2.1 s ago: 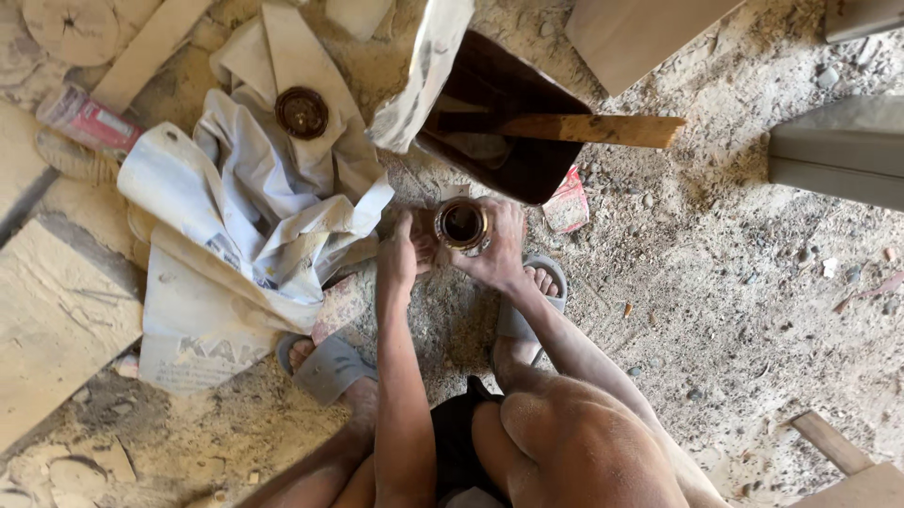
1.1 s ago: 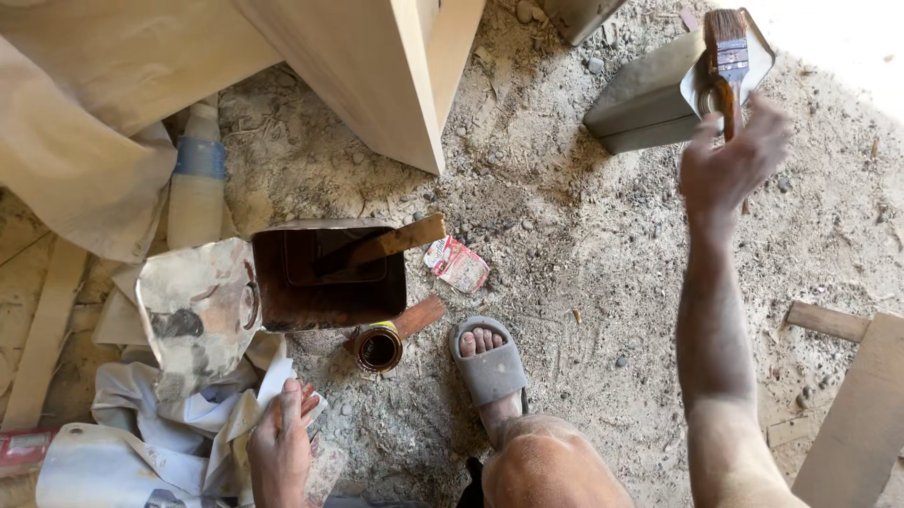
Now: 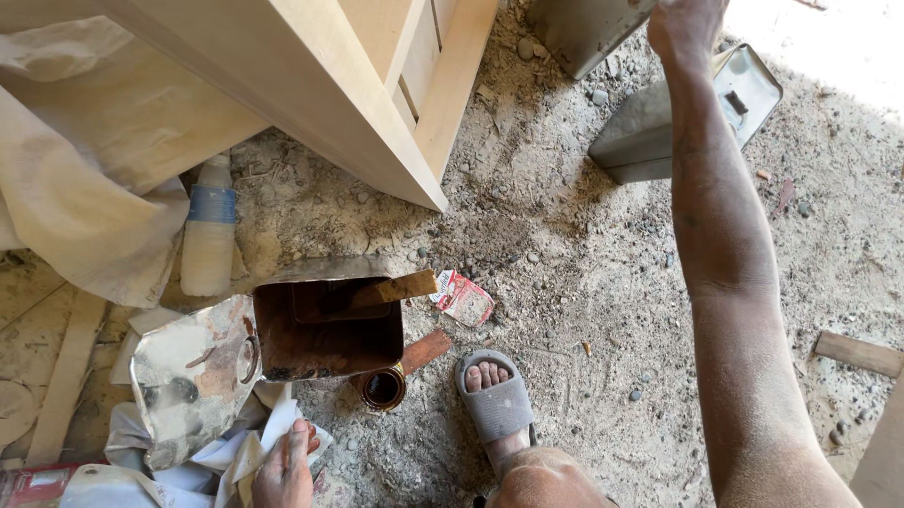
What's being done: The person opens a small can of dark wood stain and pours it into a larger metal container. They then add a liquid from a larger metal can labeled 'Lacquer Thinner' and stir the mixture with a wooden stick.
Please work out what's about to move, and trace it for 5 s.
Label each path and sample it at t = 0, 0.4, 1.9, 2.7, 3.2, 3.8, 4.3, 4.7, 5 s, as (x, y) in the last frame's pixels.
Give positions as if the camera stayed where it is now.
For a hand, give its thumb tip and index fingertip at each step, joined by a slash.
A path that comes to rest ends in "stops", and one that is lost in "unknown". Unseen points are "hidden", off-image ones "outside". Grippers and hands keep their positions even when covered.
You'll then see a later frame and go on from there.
wooden-handled paintbrush: (769, 49) (770, 42) (738, 53) (758, 30) (711, 17) (660, 3) hidden hidden hidden
rectangular metal thinner can with cap and handle: (671, 124) (671, 124) (671, 124) (671, 124) (671, 124) (679, 130) (614, 311) (633, 445) (549, 417)
left hand: (299, 424)/(307, 429) (298, 421)/(307, 426) (303, 419)/(315, 415) (307, 420)/(310, 418) (309, 414)/(307, 412) (328, 427)/(315, 420) (519, 369)/(487, 316) (491, 390)/(529, 362) (494, 386)/(536, 374)
right hand: outside (753, 94)/(751, 82) (727, 72)/(770, 44) (739, 85)/(740, 85) unknown

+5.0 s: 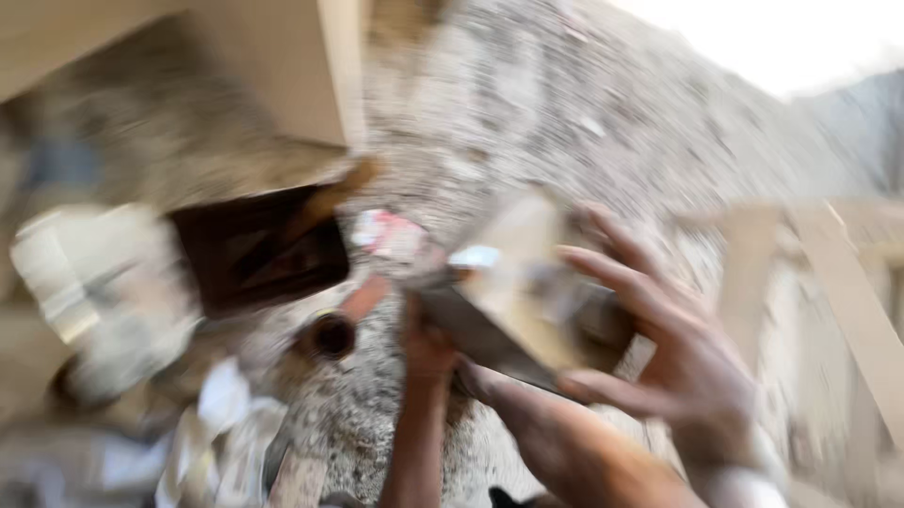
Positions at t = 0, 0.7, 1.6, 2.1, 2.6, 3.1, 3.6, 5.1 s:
rectangular metal thinner can with cap and handle: (523, 296) (509, 314) (453, 311) (441, 314) (431, 320) (419, 329) (420, 328) (320, 397)
left hand: (465, 311)/(497, 294) (423, 311)/(459, 297) (422, 320)/(470, 294) (427, 318)/(478, 285) (436, 319)/(490, 279) (441, 318)/(496, 274) (451, 315)/(504, 270) unknown
right hand: (553, 396)/(561, 265) (525, 446)/(533, 340) (461, 414)/(473, 353) (443, 411)/(454, 358) (419, 417)/(436, 366) (410, 422)/(421, 373) (409, 412)/(425, 362) (389, 397)/(392, 353)

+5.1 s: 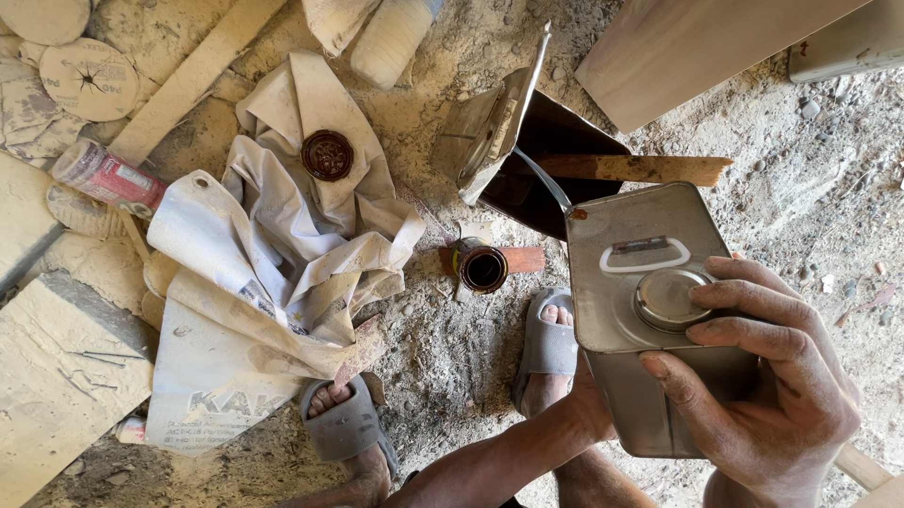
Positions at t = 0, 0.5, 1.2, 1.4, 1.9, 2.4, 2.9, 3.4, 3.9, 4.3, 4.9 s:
rectangular metal thinner can with cap and handle: (661, 313) (658, 314) (660, 313) (660, 313) (659, 314) (662, 312) (664, 312) (653, 310) (640, 303) (639, 300) (643, 325)
right hand: (643, 354)/(697, 331) (643, 350)/(702, 322) (642, 348)/(699, 316) (640, 347)/(698, 316) (640, 344)/(697, 310) (634, 338)/(690, 303) (634, 337)/(690, 303) (632, 339)/(686, 295) (658, 362)/(717, 312) (660, 361)/(717, 312) (623, 346)/(665, 296)

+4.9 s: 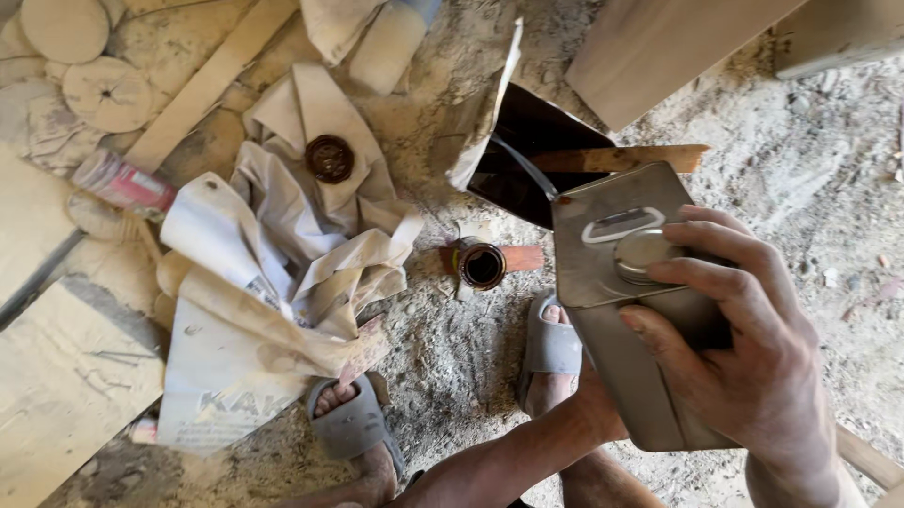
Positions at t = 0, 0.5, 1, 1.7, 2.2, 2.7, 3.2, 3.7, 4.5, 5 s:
right hand: (625, 322)/(662, 268) (617, 318)/(652, 269) (617, 318)/(650, 267) (621, 321)/(652, 267) (618, 320)/(649, 260) stops

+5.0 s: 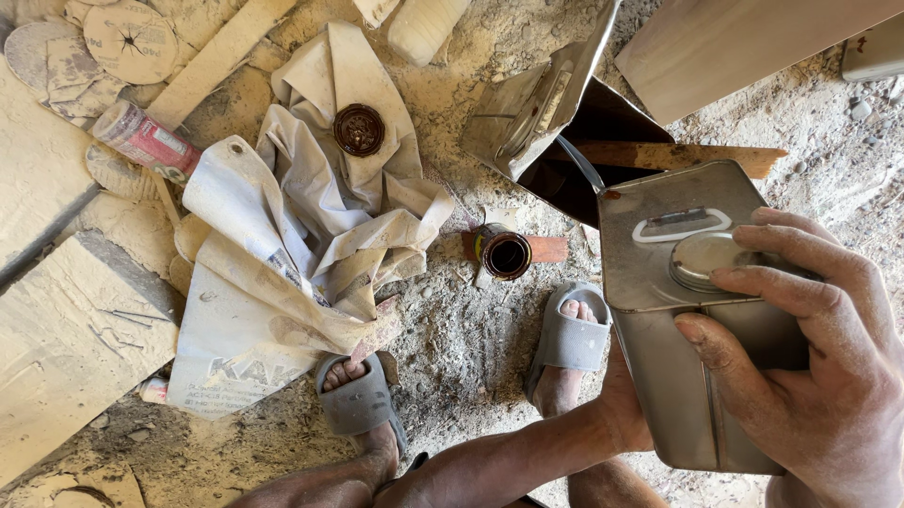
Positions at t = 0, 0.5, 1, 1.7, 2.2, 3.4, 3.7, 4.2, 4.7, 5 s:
rectangular metal thinner can with cap and handle: (695, 310) (671, 320) (718, 359) (754, 294) (782, 290) (755, 288) stops
flat wooden stirring stick: (674, 157) (674, 157) (674, 157) (674, 157) (674, 157) (655, 233) (664, 266) (668, 265) (668, 254) (659, 268)
large metal container with cut-open lid: (581, 147) (581, 147) (581, 147) (581, 147) (581, 147) (592, 210) (590, 203) (588, 203) (591, 196) (587, 189)
left hand: (635, 315)/(714, 336) (582, 286)/(645, 303) (600, 275)/(622, 279) (630, 380)/(609, 363) unknown
right hand: (679, 331)/(729, 272) (708, 411)/(741, 398) (736, 437)/(877, 404) (746, 330)/(802, 356) (745, 333)/(850, 376) (712, 246)/(699, 245) (713, 280)/(695, 274) (722, 281)/(710, 273) (723, 281)/(708, 278) (705, 294)/(702, 278)

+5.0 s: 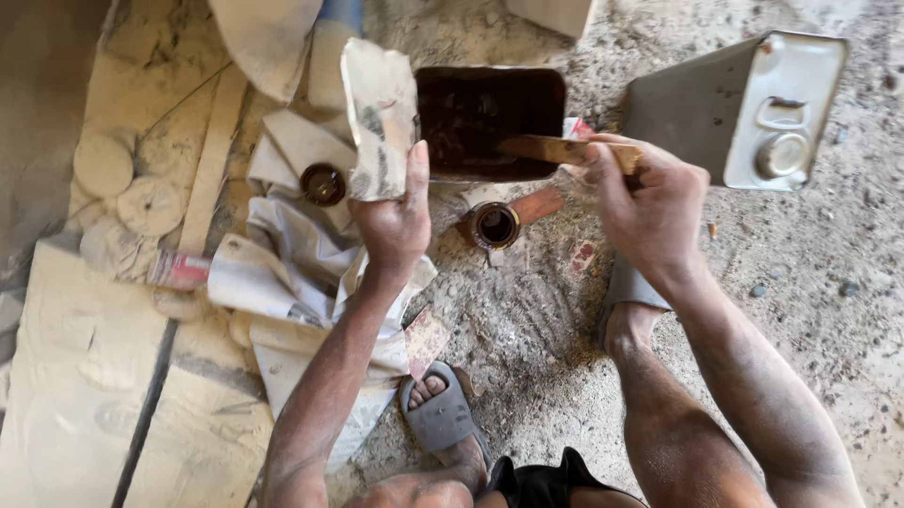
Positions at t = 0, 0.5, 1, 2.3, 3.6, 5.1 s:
rectangular metal thinner can with cap and handle: (737, 110) (737, 110) (737, 110) (737, 110) (743, 118) (658, 125)
flat wooden stirring stick: (562, 151) (547, 149) (578, 164) (576, 170) (542, 165) (542, 165)
large metal container with cut-open lid: (483, 124) (446, 118) (476, 137) (489, 136) (473, 128) (473, 128)
left hand: (416, 160)/(410, 145) (401, 164)/(382, 147) (420, 180)/(404, 160) (434, 178)/(418, 156) (597, 342)/(567, 296) (654, 200)/(681, 181)
right hand: (595, 149)/(591, 137) (592, 155)/(586, 160) (611, 181)/(603, 185) (616, 183)/(601, 190) (731, 181)/(875, 152) (593, 258)/(662, 106)

